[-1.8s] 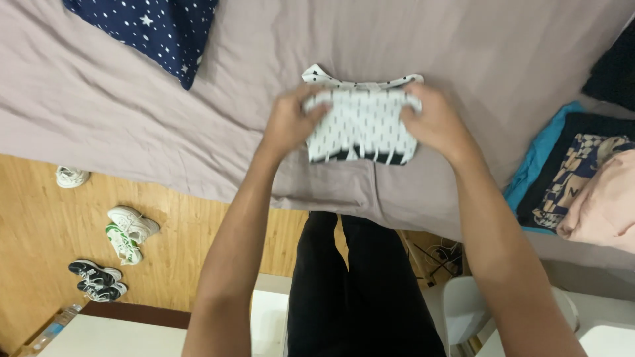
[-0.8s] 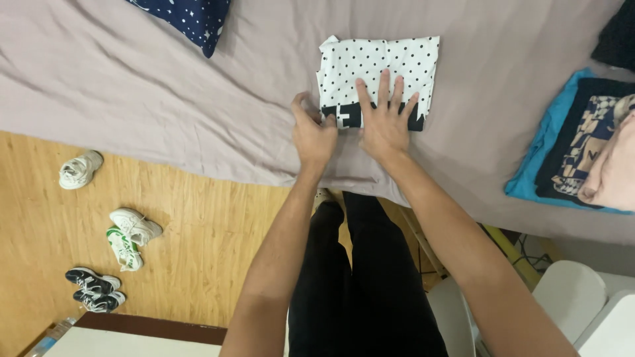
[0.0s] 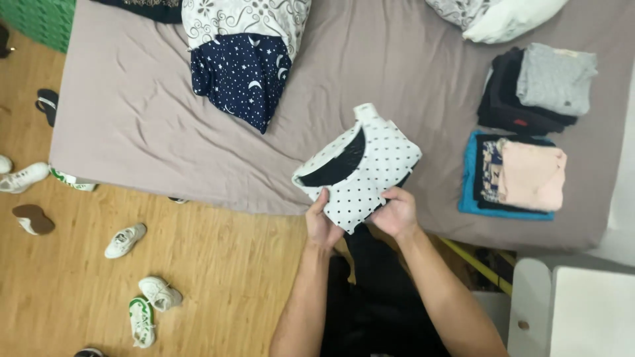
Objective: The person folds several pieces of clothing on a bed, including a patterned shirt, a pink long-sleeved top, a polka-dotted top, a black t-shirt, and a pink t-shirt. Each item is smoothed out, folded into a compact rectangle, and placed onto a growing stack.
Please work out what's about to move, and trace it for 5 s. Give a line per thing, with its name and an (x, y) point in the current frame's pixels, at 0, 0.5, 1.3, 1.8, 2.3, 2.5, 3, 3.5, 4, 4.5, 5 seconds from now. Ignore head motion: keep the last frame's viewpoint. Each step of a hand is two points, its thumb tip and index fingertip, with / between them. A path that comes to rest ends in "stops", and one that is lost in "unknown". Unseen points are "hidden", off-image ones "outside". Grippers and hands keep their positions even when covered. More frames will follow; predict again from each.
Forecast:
white polka-dot top: (361, 171) (454, 211) (595, 150) (551, 167) stops
black embroidered t-shirt with brown trim: (149, 8) (149, 8) (149, 8) (149, 8) (149, 8) (149, 8) (149, 8) (149, 8) (149, 8) (149, 8) (170, 32)
left hand: (325, 190)/(342, 174) (389, 195)/(416, 197) (547, 148)/(537, 149) (501, 181)/(490, 172) (425, 180)/(416, 172) (371, 193)/(363, 184) (285, 229)/(276, 218) (259, 194)/(252, 184) (207, 96)/(208, 90) (207, 63)/(204, 48) (241, 56)/(236, 46)
right hand: (388, 190)/(369, 169) (495, 196)/(459, 188) (610, 166)/(592, 157) (572, 176)/(574, 170) (513, 142)/(510, 138) (434, 152)/(430, 146) (308, 192)/(299, 187) (279, 147)/(272, 145) (222, 78)/(216, 76) (216, 80)/(222, 55) (223, 98)/(227, 76)

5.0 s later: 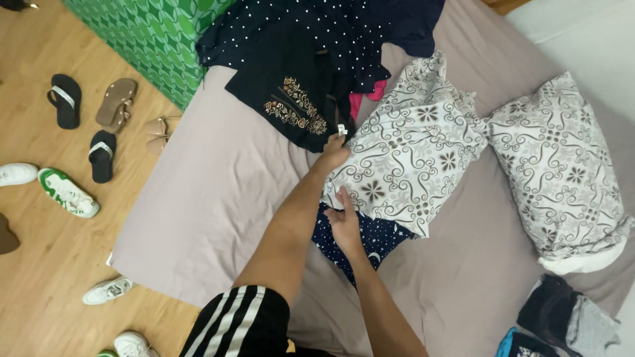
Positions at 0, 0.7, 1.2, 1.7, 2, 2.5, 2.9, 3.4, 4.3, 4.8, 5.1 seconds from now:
black embroidered t-shirt with brown trim: (293, 97) (317, 263) outside outside outside outside outside outside outside (507, 344) (467, 284)
left hand: (350, 150)/(347, 134) (304, 303)/(318, 253) outside outside outside outside outside outside outside (499, 273)/(488, 267) (456, 213)/(449, 211)
right hand: (330, 213)/(343, 189) (354, 275)/(353, 256) outside outside outside outside outside outside outside (567, 327)/(564, 325) (521, 263)/(520, 260)

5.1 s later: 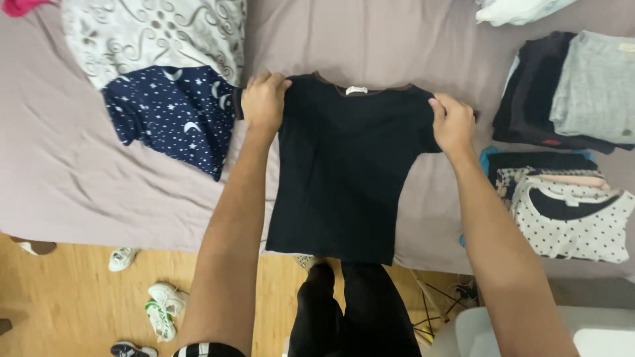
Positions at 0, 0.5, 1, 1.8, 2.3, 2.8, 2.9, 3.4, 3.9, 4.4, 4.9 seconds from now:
black embroidered t-shirt with brown trim: (347, 164) (347, 164) (358, 155) (370, 162) (368, 166) (373, 162) (377, 162) (373, 157) stops
left hand: (288, 81)/(282, 83) (286, 146)/(261, 133) (289, 119)/(279, 113) (319, 202)/(313, 182) (330, 236)/(321, 214) (343, 158)/(343, 142) (350, 139)/(351, 118) (352, 113)/(351, 88) (350, 114)/(355, 96) (342, 123)/(334, 99) (349, 145)/(348, 122)
right hand: (431, 99)/(433, 95) (389, 155)/(389, 129) (302, 142)/(312, 102) (364, 122)/(356, 116) (381, 137)/(387, 136) (409, 128)/(413, 122) (411, 128)/(416, 121) (405, 151)/(410, 152) (359, 167)/(361, 163) (339, 180)/(340, 176) (355, 157)/(362, 135)

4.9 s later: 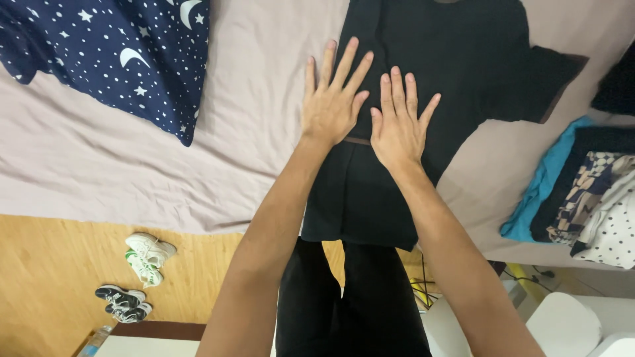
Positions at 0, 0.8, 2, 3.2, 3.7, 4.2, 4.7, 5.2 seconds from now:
black embroidered t-shirt with brown trim: (407, 109) (418, 105) (405, 105) (382, 107) (370, 99) (374, 105) (382, 110) (382, 115)
left hand: (367, 91)/(370, 52) (476, 141)/(489, 110) (426, 68)/(425, 46) (344, 61)/(351, 82) (401, 84)/(382, 81) (404, 98)/(378, 94) (412, 166)/(402, 158) (374, 222)/(371, 207)
right hand: (374, 111)/(388, 76) (443, 176)/(469, 168) (366, 242)/(382, 203) (452, 35)/(471, 1) unknown

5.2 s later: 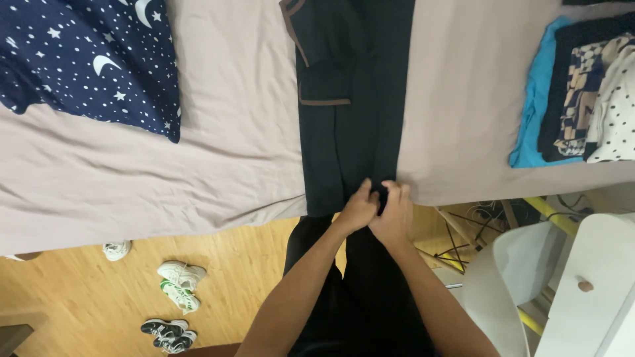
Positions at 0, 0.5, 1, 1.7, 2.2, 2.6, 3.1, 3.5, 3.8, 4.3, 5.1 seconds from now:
black embroidered t-shirt with brown trim: (354, 84) (350, 83) (350, 72) (346, 66) (340, 71) (341, 69) (350, 80) (345, 88) (347, 93) (351, 76) (355, 64)
left hand: (375, 191)/(369, 178) (346, 118)/(337, 124) (305, 16)/(250, 3) (378, 100)/(387, 78) (376, 97)/(383, 78) (375, 109)/(375, 89) (332, 138)/(336, 123) (312, 197)/(296, 177) (311, 204)/(315, 198) (308, 108)/(304, 106) (311, 137)/(297, 134)
right hand: (375, 197)/(385, 181) (389, 148)/(378, 136) (373, 64)/(352, 31) outside outside (382, 18)/outside (380, 134)/(386, 104) (368, 200)/(372, 187) (376, 210)/(373, 199) (398, 101)/(408, 95) (378, 146)/(395, 119)

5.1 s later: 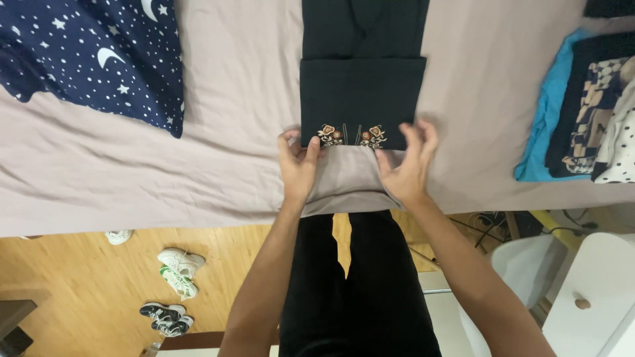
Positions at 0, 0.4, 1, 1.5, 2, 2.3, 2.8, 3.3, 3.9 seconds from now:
black embroidered t-shirt with brown trim: (362, 67) (364, 62) (357, 85) (358, 87) (355, 81) (343, 70) (344, 65) (291, 156) outside
left hand: (314, 138)/(301, 134) (313, 133)/(313, 138) (329, 185)/(323, 157) (338, 183)/(351, 141) (313, 106)/(308, 108) (295, 39)/(276, 29) (304, 144)/(282, 130) (251, 203)/(305, 191) outside
right hand: (381, 151)/(400, 124) (400, 146)/(422, 112) (404, 172)/(398, 143) (409, 165)/(394, 141) (416, 84)/(409, 69) (379, 46)/(375, 19) (351, 116)/(329, 76) (317, 192)/(314, 150) outside

